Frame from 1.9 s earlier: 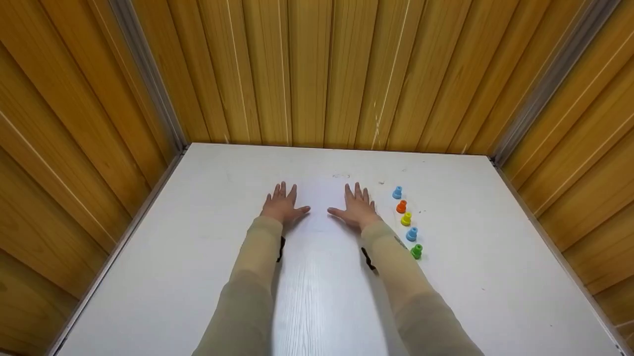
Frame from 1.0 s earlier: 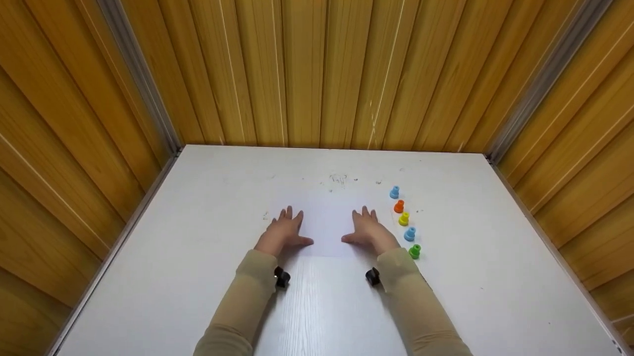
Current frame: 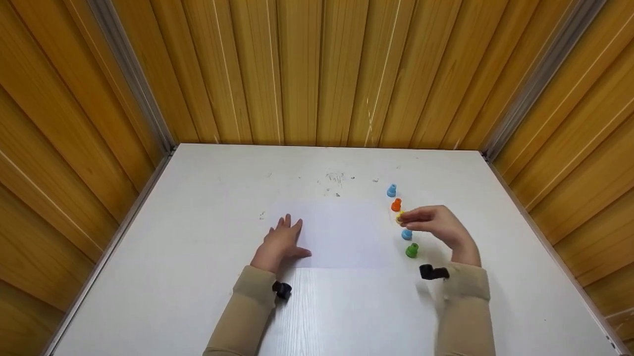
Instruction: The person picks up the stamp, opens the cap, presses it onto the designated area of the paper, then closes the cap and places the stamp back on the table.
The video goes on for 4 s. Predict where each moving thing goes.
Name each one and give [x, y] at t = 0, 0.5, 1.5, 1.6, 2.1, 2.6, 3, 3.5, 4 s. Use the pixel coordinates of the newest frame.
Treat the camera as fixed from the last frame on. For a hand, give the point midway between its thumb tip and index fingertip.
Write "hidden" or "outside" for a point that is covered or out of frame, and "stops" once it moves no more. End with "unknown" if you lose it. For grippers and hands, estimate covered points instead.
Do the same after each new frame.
green stamp: [412, 250] [412, 250] [412, 250] [412, 250] [412, 247] [390, 228] [352, 219] [340, 219] [341, 217]
green stamp cap: [411, 255] [411, 255] [411, 254] [411, 254] [411, 253] [387, 233] [348, 223] [334, 221] [332, 222]
right hand: [406, 224] [418, 248] [417, 251] [416, 251] [418, 246] [394, 227] [358, 217] [346, 219] [348, 216]

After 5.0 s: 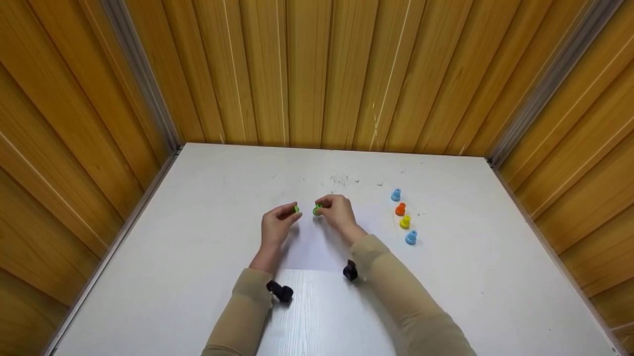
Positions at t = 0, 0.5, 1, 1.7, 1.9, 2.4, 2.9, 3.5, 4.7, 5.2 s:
green stamp: [318, 210] [315, 213] [316, 213] [315, 212] [315, 213] [315, 213] [315, 212] [315, 212] [315, 213] [331, 203]
right hand: [321, 210] [318, 215] [319, 216] [319, 217] [319, 217] [319, 218] [319, 218] [319, 218] [318, 216] [334, 204]

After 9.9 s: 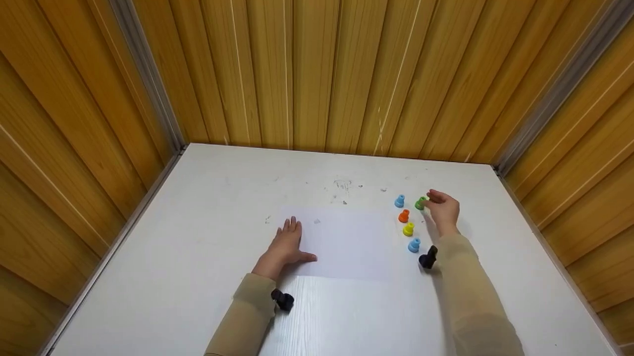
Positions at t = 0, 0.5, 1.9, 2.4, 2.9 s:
right hand: [433, 199] [433, 219] [416, 244] [417, 243] [416, 235]

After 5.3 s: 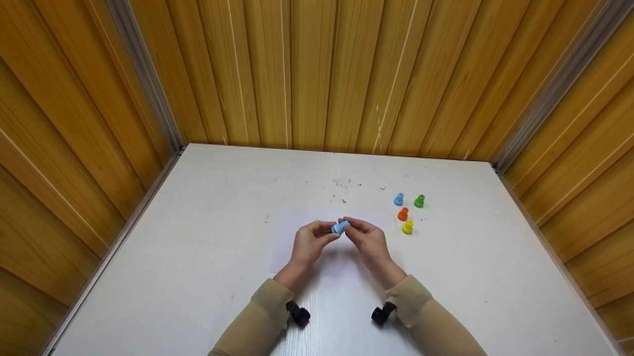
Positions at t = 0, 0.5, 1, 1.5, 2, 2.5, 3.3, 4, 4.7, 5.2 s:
light blue stamp: [341, 226] [341, 208] [334, 213] stops
light blue stamp cap: [334, 230] [308, 214] [302, 215] stops
left hand: [343, 233] [317, 218] [309, 219] stops
right hand: [349, 225] [346, 209] [338, 213] [335, 219] stops

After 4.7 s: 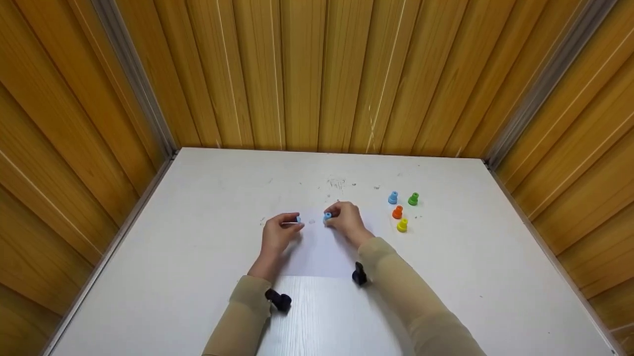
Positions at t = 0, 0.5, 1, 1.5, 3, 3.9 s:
light blue stamp: [327, 217] [327, 216] [338, 204] [333, 218] stops
light blue stamp cap: [298, 220] [299, 218] [303, 219] [317, 225] [323, 224] [327, 223]
left hand: [306, 223] [307, 222] [311, 223] [323, 227] [325, 227] [308, 242]
right hand: [331, 223] [331, 220] [343, 206] [337, 219] [333, 224] [337, 220]

